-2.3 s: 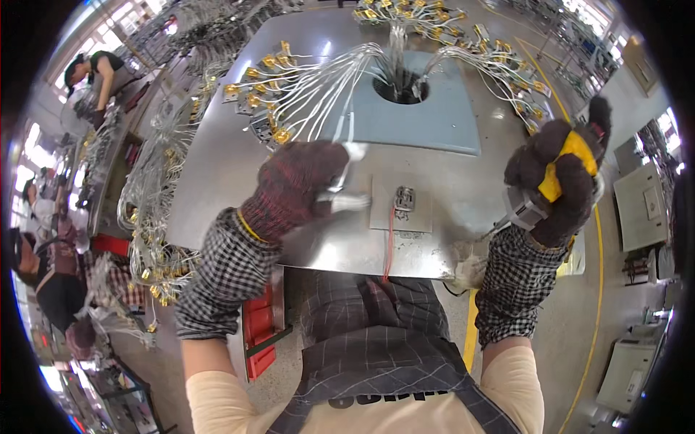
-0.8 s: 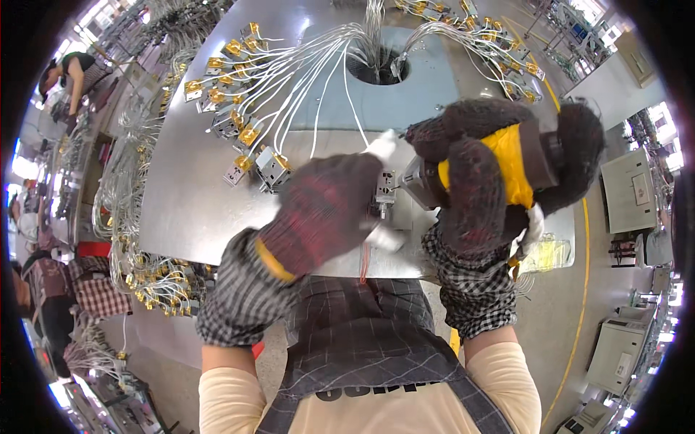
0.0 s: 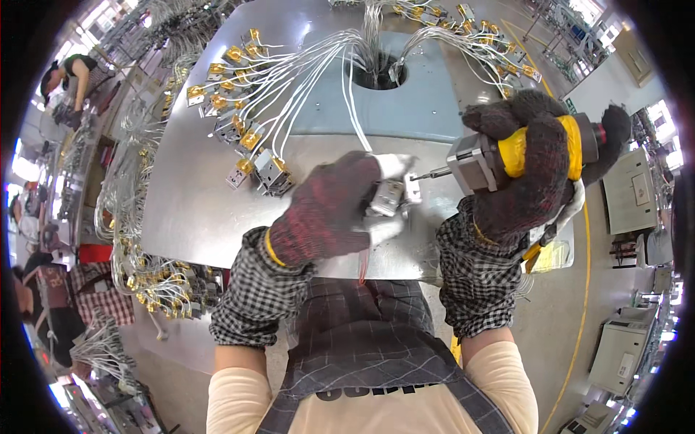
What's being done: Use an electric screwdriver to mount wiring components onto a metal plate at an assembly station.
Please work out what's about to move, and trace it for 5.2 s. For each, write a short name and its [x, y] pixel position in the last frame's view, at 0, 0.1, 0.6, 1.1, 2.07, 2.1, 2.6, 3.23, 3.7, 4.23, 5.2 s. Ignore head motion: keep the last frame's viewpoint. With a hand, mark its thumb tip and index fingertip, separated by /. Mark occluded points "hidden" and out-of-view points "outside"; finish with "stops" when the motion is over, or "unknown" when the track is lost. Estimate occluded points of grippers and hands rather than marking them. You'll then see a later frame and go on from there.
yellow-taped electric screwdriver: [519, 152] [515, 151] [498, 159] [489, 165] [449, 158] [454, 157] [459, 153] [492, 157] [483, 152] [487, 153] [471, 161]
metal component with white lead: [387, 197] [356, 192] [383, 188] [379, 191] [388, 194] [388, 194] [388, 194] [388, 194] hidden hidden hidden
metal component with white lead: [239, 174] [239, 174] [239, 174] [239, 174] [275, 187] [284, 184] [342, 202] [367, 181] [390, 187] [398, 199] [398, 199]
metal component with white lead: hidden hidden hidden hidden hidden hidden hidden hidden hidden [337, 195] [373, 189]
left hand: [400, 225]/[401, 164] [371, 218]/[369, 161] [390, 214]/[377, 163] [392, 213]/[380, 162] [261, 178]/[278, 161] [259, 179]/[279, 159] [338, 228]/[339, 174] [384, 215]/[377, 155] [388, 221]/[378, 172] [322, 221]/[336, 187] [384, 216]/[367, 172]
right hand: [543, 137]/[579, 91] [555, 139]/[586, 98] [564, 179]/[609, 129] [511, 141]/[586, 97] [425, 166]/[428, 96] [428, 173]/[411, 98] [395, 148]/[461, 92] [535, 138]/[594, 97] [429, 146]/[492, 73] [446, 134]/[499, 77] [488, 143]/[543, 95]

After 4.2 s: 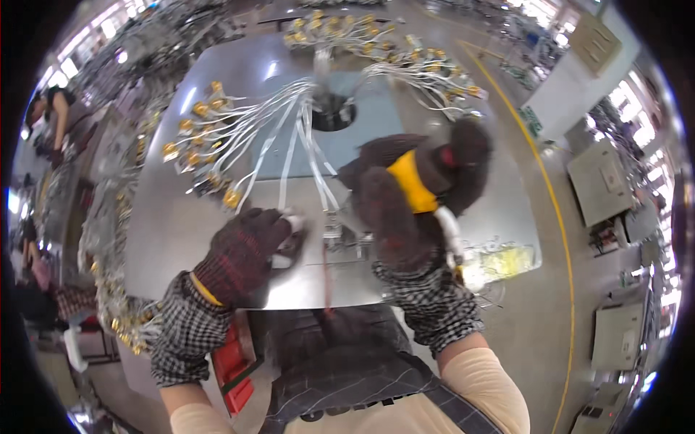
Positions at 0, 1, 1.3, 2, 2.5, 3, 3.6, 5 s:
yellow-taped electric screwdriver: [410, 182] [395, 192] [405, 186] [416, 173] [397, 199] [397, 195] [432, 167] [397, 189]
metal component with white lead: [289, 237] [319, 228] [340, 229] [340, 229] [340, 229] hidden hidden hidden
metal component with white lead: [223, 236] [223, 236] [246, 233] [313, 224] [331, 232] [330, 228] [330, 228] hidden
metal component with white lead: [231, 200] [231, 200] [231, 200] [231, 200] [231, 200] [274, 233] [324, 236] [355, 241]
left hand: [282, 261]/[291, 229] [336, 251]/[318, 213] [252, 248]/[253, 219] [329, 252]/[314, 203] [347, 257]/[330, 207] [289, 240]/[285, 204] [345, 262]/[340, 205] [305, 256]/[300, 205]
right hand: [371, 172]/[417, 111] [400, 176]/[460, 118] [412, 173]/[416, 122] [395, 173]/[390, 141] [408, 190]/[473, 122] [365, 179]/[463, 126] [458, 155]/[520, 109] [356, 180]/[401, 123]

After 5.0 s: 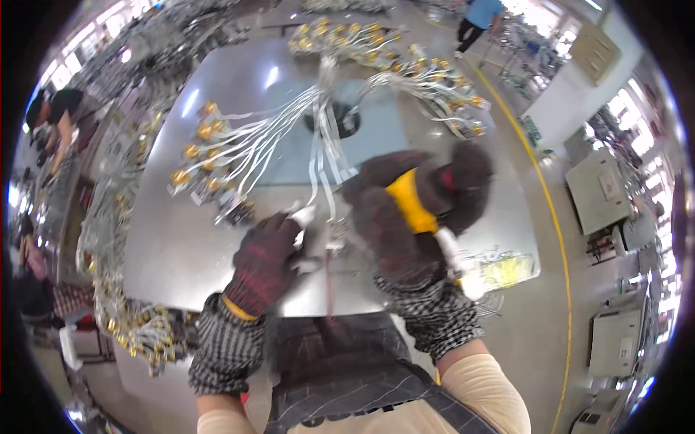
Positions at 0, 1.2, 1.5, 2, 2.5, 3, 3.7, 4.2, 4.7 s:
yellow-taped electric screwdriver: [410, 201] [431, 186] [415, 201] [412, 194] [432, 194] [419, 201] [414, 200] [440, 182] [468, 185]
metal component with white lead: [301, 239] [341, 228] [339, 235] [339, 235] [339, 235] [339, 235] [339, 235] hidden hidden
metal component with white lead: hidden hidden hidden [296, 238] [333, 234] [342, 234] [342, 234] [366, 243] [387, 230]
metal component with white lead: hidden hidden hidden hidden hidden hidden [281, 265] [333, 254] [344, 230]
left hand: [312, 261]/[310, 211] [349, 255]/[341, 209] [332, 257]/[324, 204] [327, 264]/[312, 212] [345, 257]/[335, 206] [307, 220]/[278, 176] [279, 260]/[289, 228] [342, 278]/[330, 226] [337, 240]/[343, 201]
right hand: [370, 190]/[416, 136] [432, 182]/[510, 115] [382, 195]/[458, 134] [400, 169]/[462, 117] [497, 181]/[510, 123] [437, 187]/[465, 134] [410, 190]/[474, 135] [466, 160]/[508, 129] [467, 168]/[530, 127]

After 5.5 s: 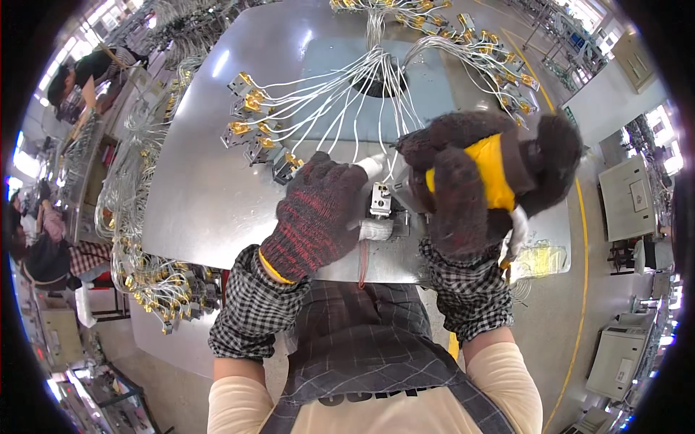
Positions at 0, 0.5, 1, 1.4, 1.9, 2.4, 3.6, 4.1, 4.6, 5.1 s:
yellow-taped electric screwdriver: [478, 174] [475, 175] [484, 184] [494, 163] [490, 167] [481, 172] [529, 163] [492, 159] [449, 166] [481, 160]
metal component with white lead: [380, 199] [384, 195] [382, 196] [404, 204] [414, 212] [414, 212] [414, 212] hidden hidden hidden
metal component with white lead: hidden hidden [341, 206] [373, 206] [378, 193] [383, 196] [390, 210] [390, 210] hidden hidden
metal component with white lead: hidden hidden hidden hidden hidden hidden [366, 209] [387, 190] [388, 195] [388, 195]
metal component with white lead: hidden hidden hidden hidden hidden hidden hidden hidden [320, 213] [322, 197]
left hand: [379, 219]/[376, 169] [384, 218]/[387, 172] [356, 221]/[354, 168] [387, 234]/[394, 167] [389, 224]/[388, 167] [384, 228]/[372, 172] [366, 229]/[370, 182] [395, 218]/[382, 169] [319, 217]/[332, 177] [316, 214]/[326, 177]
right hand: [483, 149]/[507, 99] [469, 156]/[564, 111] [505, 191]/[481, 139] [516, 143]/[587, 111] [493, 147]/[581, 120] [492, 190]/[548, 114] [557, 144]/[604, 117] [487, 137]/[553, 97] [390, 163]/[454, 108] [448, 140]/[522, 96]

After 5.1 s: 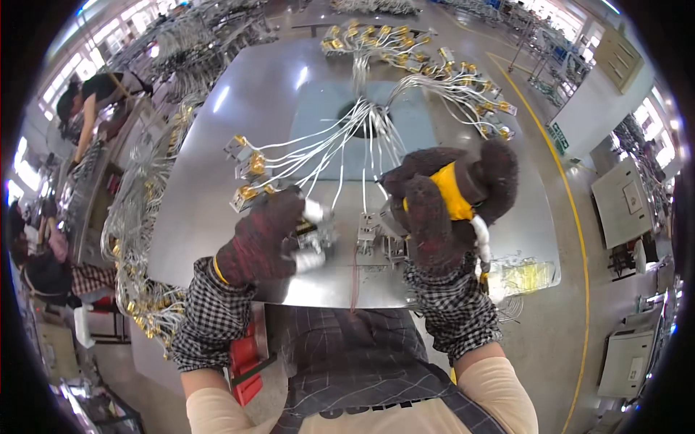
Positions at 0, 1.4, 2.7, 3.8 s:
metal component with white lead: [313, 233] [359, 225] stops
metal component with white lead: hidden hidden [328, 235] [364, 229]
left hand: [308, 248]/[315, 215] [358, 242]/[365, 202] [333, 252]/[342, 213] [360, 254]/[359, 208]
right hand: [412, 179]/[479, 130] [463, 182]/[542, 120] [413, 184]/[423, 133] [425, 204]/[456, 134]

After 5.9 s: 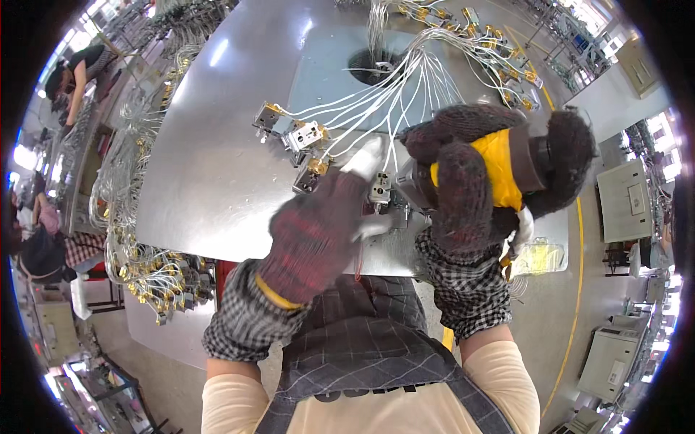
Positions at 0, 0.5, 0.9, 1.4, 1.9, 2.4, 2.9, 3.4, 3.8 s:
yellow-taped electric screwdriver: [483, 170] [483, 161] [502, 157] [481, 165] [478, 161] [527, 161] [477, 160] [492, 178] [490, 187]
metal component with white lead: [380, 189] [413, 209] [413, 209] [413, 209] [413, 209] hidden hidden hidden hidden
metal component with white lead: [308, 178] [350, 202] [374, 184] [380, 189] [423, 216] stops
metal component with white lead: [305, 136] [305, 136] [305, 136] [305, 136] [345, 180] [386, 185] [382, 186] [381, 195] [381, 195]
left hand: [369, 219]/[365, 164] [362, 226]/[365, 166] [384, 210]/[384, 159] [384, 219]/[378, 166] [354, 199]/[359, 150] [390, 213]/[387, 158] [375, 208]/[377, 165] [339, 220]/[351, 165] [325, 190]/[346, 160]
right hand: [504, 157]/[464, 118] [503, 148]/[524, 93] [534, 131]/[604, 100] [521, 171]/[495, 118] [481, 160]/[482, 109] [557, 144]/[621, 123] [408, 176]/[433, 119] [528, 181]/[558, 114] [482, 189]/[507, 117]

